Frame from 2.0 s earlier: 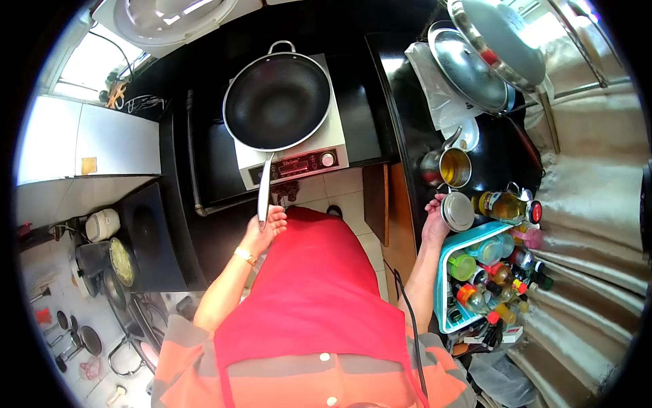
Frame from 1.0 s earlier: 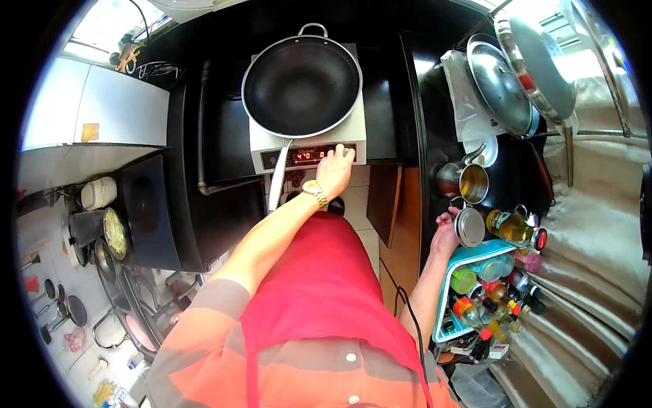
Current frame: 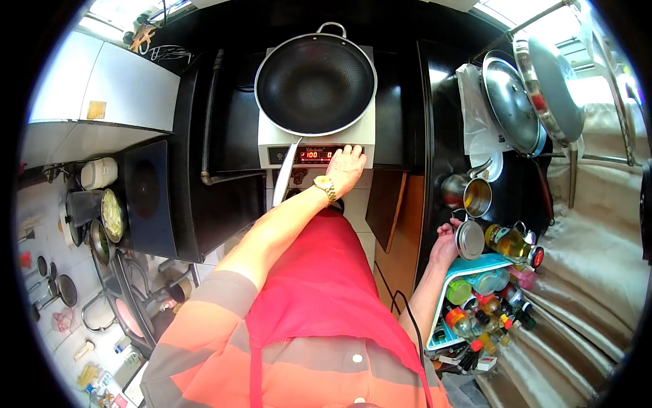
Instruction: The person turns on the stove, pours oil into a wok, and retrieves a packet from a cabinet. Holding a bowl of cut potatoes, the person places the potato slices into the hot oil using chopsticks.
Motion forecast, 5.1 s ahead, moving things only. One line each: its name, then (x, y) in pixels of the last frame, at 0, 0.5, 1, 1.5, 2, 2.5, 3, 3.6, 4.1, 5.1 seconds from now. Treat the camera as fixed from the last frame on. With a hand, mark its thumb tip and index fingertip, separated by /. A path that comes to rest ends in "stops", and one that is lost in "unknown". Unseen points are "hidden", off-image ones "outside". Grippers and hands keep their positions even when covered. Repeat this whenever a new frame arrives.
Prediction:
steel oil pot with spout and hinged lid: (470, 194) (470, 194) (470, 194) (470, 194) (470, 194) (470, 194) (470, 194) (472, 196) (467, 196) (403, 134)
left hand: (357, 166)/(358, 161) (359, 168)/(357, 163) (360, 168)/(357, 164) (359, 169)/(357, 164) (358, 173)/(359, 167) (357, 171)/(357, 163) (358, 175)/(358, 168) (333, 239)/(337, 229) (281, 235)/(279, 229) (257, 251)/(257, 248)

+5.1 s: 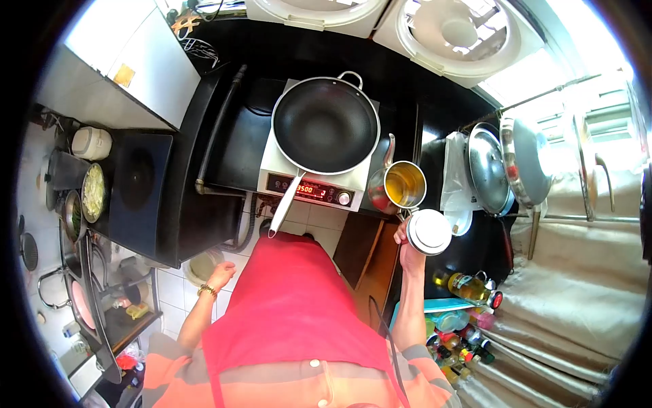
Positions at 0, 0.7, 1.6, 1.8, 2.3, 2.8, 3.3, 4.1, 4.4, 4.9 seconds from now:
steel oil pot with spout and hinged lid: (399, 187) (371, 165) (363, 164) (362, 166) (360, 169) (357, 166) (356, 164) (359, 159) (358, 154) (357, 151)
left hand: (235, 269)/(234, 266) (228, 255)/(228, 250) (350, 222)/(370, 186) (353, 228)/(376, 197) (355, 230)/(375, 196) (352, 230)/(369, 189) (353, 228)/(362, 179) (358, 220)/(363, 168) (360, 212)/(362, 158) (358, 207)/(357, 151)
right hand: (413, 222)/(408, 224) (394, 194)/(394, 194) (387, 188)/(386, 194) (386, 190)/(386, 197) (385, 190)/(383, 198) (381, 186)/(379, 189) (379, 187)/(374, 182) (381, 175)/(379, 170) (381, 170)/(377, 169) (379, 159)/(376, 160)

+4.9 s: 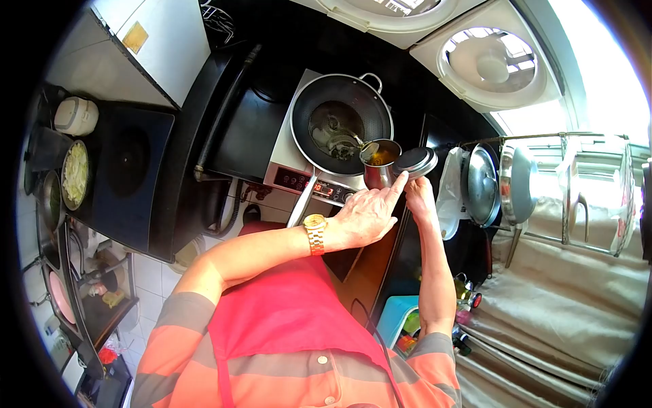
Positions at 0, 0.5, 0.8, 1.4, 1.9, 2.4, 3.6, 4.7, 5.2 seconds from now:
steel oil pot with spout and hinged lid: (381, 161) (379, 160) (378, 158) (379, 153) (378, 152) (377, 146) (376, 147) (381, 147) (382, 155)
left hand: (390, 220)/(400, 172) (390, 214)/(394, 161) (388, 209)/(388, 154) (385, 203)/(378, 147) (384, 200)/(375, 146) (382, 198)/(372, 143) (395, 219)/(400, 168) (404, 212)/(411, 160) (402, 213)/(406, 161)
right hand: (402, 172)/(397, 172) (403, 164)/(400, 168) (399, 158)/(401, 165) (397, 150)/(401, 152) (394, 150)/(400, 151) (393, 143)/(401, 148) (406, 165)/(404, 161) (405, 169)/(402, 164) (406, 169)/(401, 166)

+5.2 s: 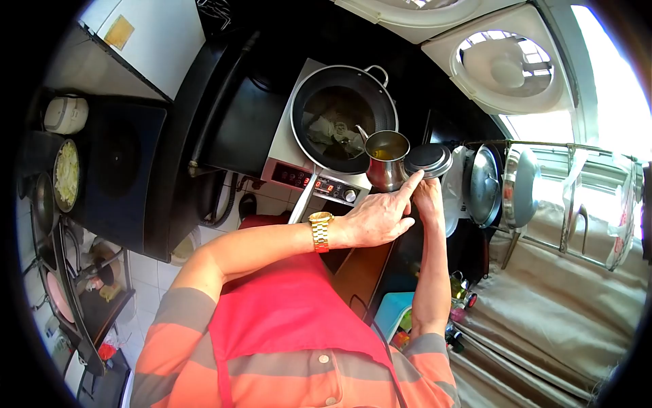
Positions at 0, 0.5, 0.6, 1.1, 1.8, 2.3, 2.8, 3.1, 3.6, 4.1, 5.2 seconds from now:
steel oil pot with spout and hinged lid: (387, 156) (389, 155) (390, 154) (386, 154) (381, 161) (385, 167) (389, 168) (386, 168) (416, 167) (391, 165) (433, 246)
left hand: (408, 223)/(415, 170) (409, 224)/(416, 170) (412, 227)/(421, 174) (401, 238)/(422, 195) (392, 247)/(419, 211) (396, 254)/(423, 224) (388, 259)/(414, 241) (343, 265)/(354, 253) (335, 267)/(342, 254) (336, 267)/(343, 253) (340, 269)/(350, 256)
right hand: (411, 172)/(406, 169) (414, 172)/(409, 168) (416, 174)/(410, 168) (404, 186)/(405, 187) (393, 195)/(394, 194) (394, 203)/(396, 207) (399, 203)/(395, 207) (392, 204)/(390, 207) (424, 201)/(418, 212) (396, 200)/(392, 205) (428, 267)/(419, 271)

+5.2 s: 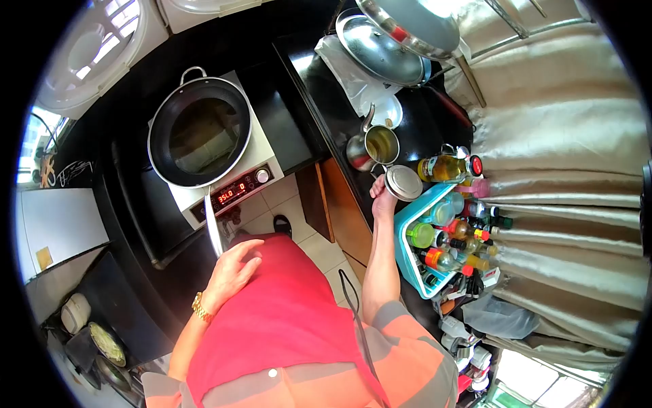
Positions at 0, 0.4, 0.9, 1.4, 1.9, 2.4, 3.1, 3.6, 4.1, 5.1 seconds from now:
steel oil pot with spout and hinged lid: (374, 148) (376, 148) (373, 135) (363, 125) (360, 121) (359, 119) (361, 116) (358, 116) stops
left hand: (258, 260)/(261, 242) (264, 261)/(267, 243) (275, 259)/(277, 242) (280, 258)/(281, 240) (287, 254)/(287, 237) (287, 251)/(287, 234) (290, 249)/(290, 232) (287, 249)/(286, 231) (287, 250)/(287, 232) (295, 251)/(295, 235)
right hand: (387, 172)/(382, 184) (386, 172)/(382, 184) (382, 159)/(377, 168) (370, 150)/(365, 155) (362, 152)/(358, 150) (368, 153)/(370, 145) (378, 145)/(378, 140) (378, 140)/(377, 135) (377, 137)/(375, 133) (377, 132)/(374, 128)

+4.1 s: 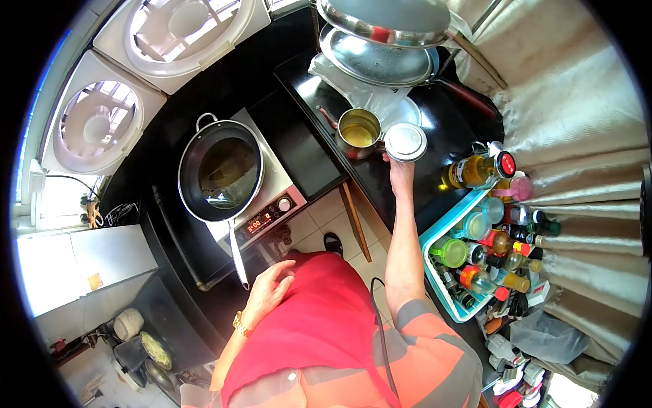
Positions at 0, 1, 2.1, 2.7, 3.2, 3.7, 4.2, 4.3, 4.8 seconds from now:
left hand: (292, 279)/(293, 262) (301, 279)/(302, 264) (293, 328)/(299, 307) (272, 385)/(283, 371) (281, 383)/(280, 372) (307, 381)/(305, 377) (333, 396)/(336, 391) (332, 397)/(334, 392) (302, 399)/(305, 397)
right hand: (390, 150)/(387, 145) (389, 144)/(386, 139) (294, 296)/(291, 290) (295, 358)/(292, 352) (299, 379)/(297, 372) (309, 371)/(306, 364) (298, 363)/(296, 358) (296, 368)/(293, 362) (322, 387)/(320, 381)

